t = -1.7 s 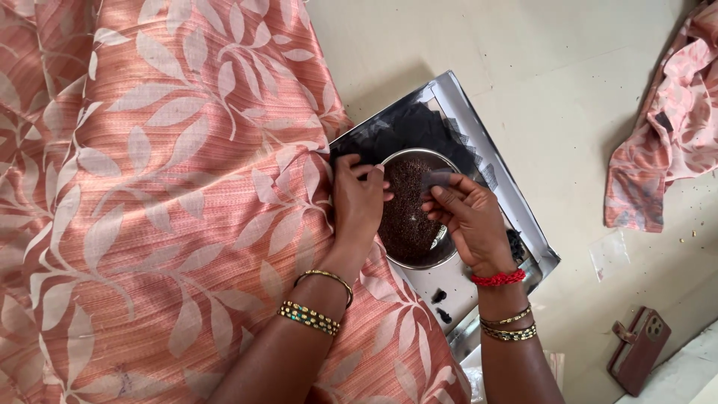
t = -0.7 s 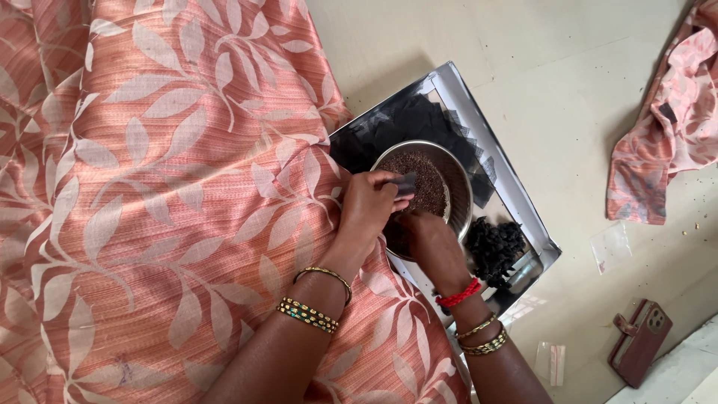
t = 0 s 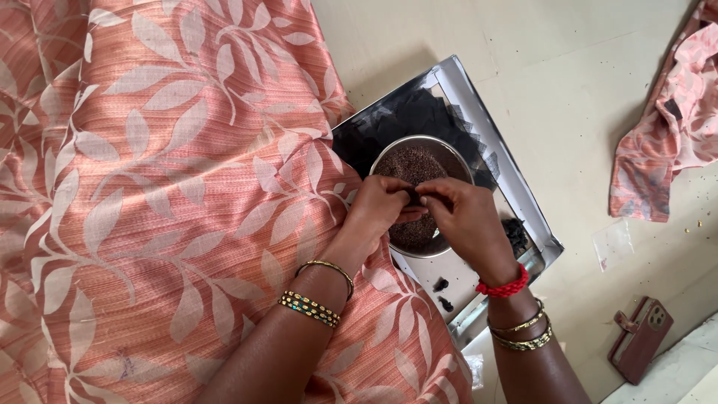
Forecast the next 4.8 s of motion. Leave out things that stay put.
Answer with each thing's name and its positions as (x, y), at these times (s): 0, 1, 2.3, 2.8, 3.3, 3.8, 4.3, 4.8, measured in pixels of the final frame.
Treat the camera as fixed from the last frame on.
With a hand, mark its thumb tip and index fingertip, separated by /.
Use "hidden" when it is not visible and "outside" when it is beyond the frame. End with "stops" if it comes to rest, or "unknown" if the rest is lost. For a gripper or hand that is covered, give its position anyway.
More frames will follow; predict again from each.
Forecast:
right hand: (427, 199)/(421, 188) (432, 203)/(430, 191) (432, 222)/(427, 203) (434, 211)/(429, 202) (431, 205)/(430, 195) (434, 204)/(433, 195) (435, 204)/(435, 195) (438, 198)/(439, 189)

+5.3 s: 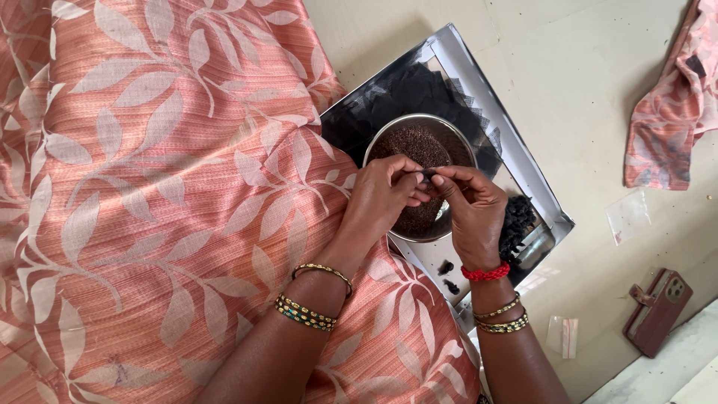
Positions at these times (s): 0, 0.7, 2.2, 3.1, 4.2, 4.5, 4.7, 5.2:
small black mesh piece: (427, 175) (433, 174) (437, 177) (444, 183) (457, 180) (458, 176) (449, 172) (455, 175)
left hand: (419, 174)/(424, 175) (423, 175)/(424, 170) (440, 181)/(433, 162) (440, 185)/(444, 176) (450, 190)/(452, 177) (452, 183)/(458, 155) (441, 162)/(448, 161) (448, 184)/(452, 173)
right hand: (438, 181)/(442, 167) (442, 183)/(439, 169) (439, 186)/(439, 174) (449, 188)/(447, 180) (464, 172)/(464, 169) (467, 171)/(468, 163) (458, 177)/(460, 166) (458, 176)/(459, 170)

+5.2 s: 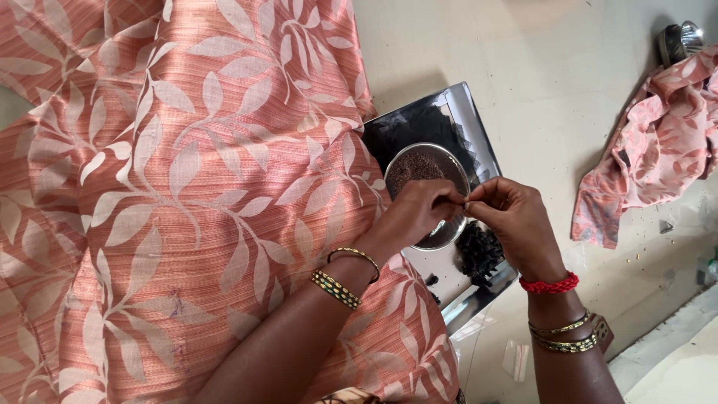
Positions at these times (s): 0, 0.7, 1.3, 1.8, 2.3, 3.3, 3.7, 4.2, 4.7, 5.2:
small black mesh piece: (464, 204) (461, 201) (463, 201) (464, 201) (468, 196) (461, 205) (456, 222) (419, 283) stops
left hand: (457, 210)/(461, 202) (456, 198)/(459, 199) (456, 206)/(457, 198) (459, 206)/(461, 201) (461, 194)/(465, 177) (458, 209)/(457, 199) (453, 222)/(453, 216) (432, 212)/(434, 206) (426, 205)/(433, 202) (428, 202)/(433, 202)
right hand: (468, 205)/(469, 200) (465, 203)/(472, 179) (466, 195)/(473, 171) (466, 203)/(470, 186) (473, 199)/(479, 187) (473, 210)/(477, 194) (464, 218)/(468, 209) (448, 265)/(447, 257) (464, 189)/(464, 172) (477, 189)/(477, 179)

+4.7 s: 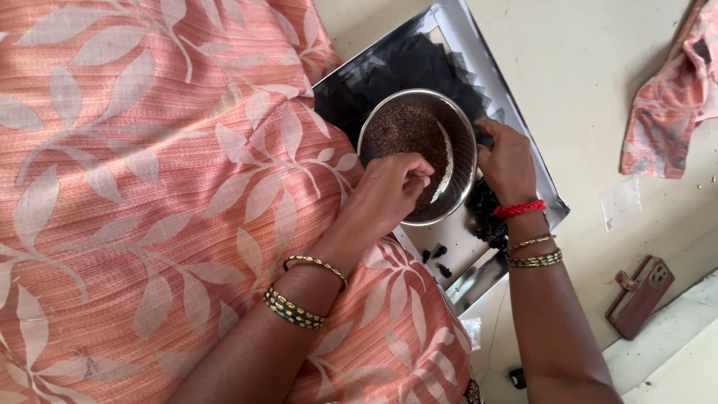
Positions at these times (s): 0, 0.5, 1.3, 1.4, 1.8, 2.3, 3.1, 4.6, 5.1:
small black mesh piece: (482, 136) (489, 139) (419, 168) (425, 166) (515, 162) hidden hidden hidden hidden
small black mesh piece: hidden hidden hidden hidden (481, 153) (485, 150) (435, 163) (427, 174) (425, 170)
left hand: (423, 178)/(431, 172) (424, 173)/(432, 171) (425, 152)/(423, 143) (417, 146)/(413, 135) (399, 148)/(403, 136) (407, 151)/(414, 145) (432, 162)/(426, 149) (426, 172)/(423, 174) (418, 169)/(428, 163)
right hand: (478, 145)/(478, 123) (495, 144)/(494, 131) (441, 177)/(441, 155) (445, 176)/(446, 157) (517, 169)/(520, 159) (488, 153)/(498, 155) (443, 167)/(449, 154) (439, 178)/(432, 167) (441, 174)/(435, 164)

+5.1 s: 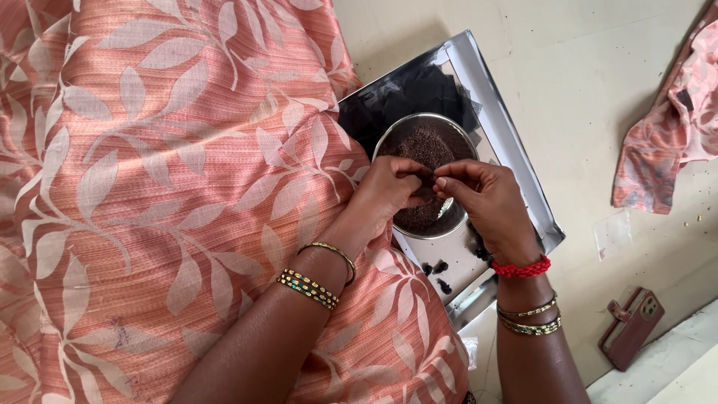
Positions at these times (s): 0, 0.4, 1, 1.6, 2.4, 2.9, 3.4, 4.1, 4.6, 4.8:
small black mesh piece: (427, 180) (427, 180) (427, 182) (431, 182) (425, 183) (422, 186) (421, 187) (453, 173) (444, 180) (448, 177)
left hand: (421, 179)/(430, 174) (421, 181)/(430, 179) (422, 182)/(434, 181) (421, 184)/(433, 182) (421, 182)/(428, 182) (421, 182)/(430, 179) (419, 182)/(431, 177) (433, 161)/(441, 158) (442, 170)/(449, 164) (440, 169)/(444, 163)
right hand: (442, 182)/(436, 173) (449, 182)/(436, 176) (443, 183)/(435, 173) (448, 186)/(447, 172) (436, 192)/(433, 183) (432, 198)/(425, 185) (429, 203)/(423, 188) (470, 185)/(469, 171) (459, 185)/(456, 173) (460, 183)/(459, 172)

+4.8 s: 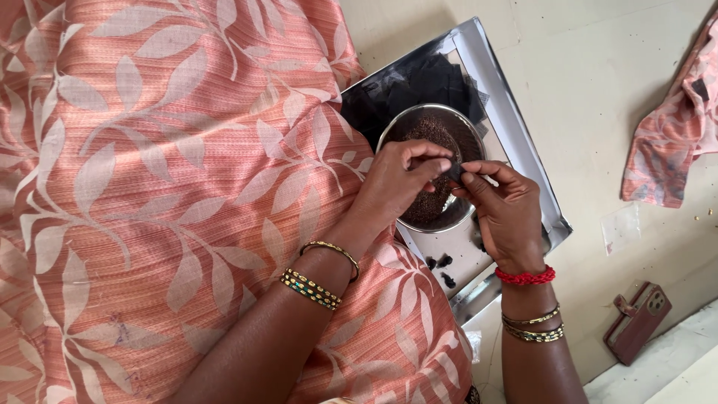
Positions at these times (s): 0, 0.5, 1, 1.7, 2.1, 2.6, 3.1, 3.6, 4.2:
small black mesh piece: (454, 171) (449, 172) (449, 175) (456, 174) (457, 173) (461, 171) (468, 174) stops
left hand: (446, 162)/(450, 156) (440, 165)/(440, 160) (438, 168)/(440, 160) (445, 173)/(448, 163) (454, 178)/(452, 165) (458, 176)/(458, 168) (463, 173)/(464, 163) (465, 176)/(468, 151) (464, 167)/(467, 165)
right hand: (467, 177)/(466, 166) (464, 177)/(457, 166) (460, 172)/(456, 156) (467, 174)/(462, 156) (469, 183)/(467, 163) stops

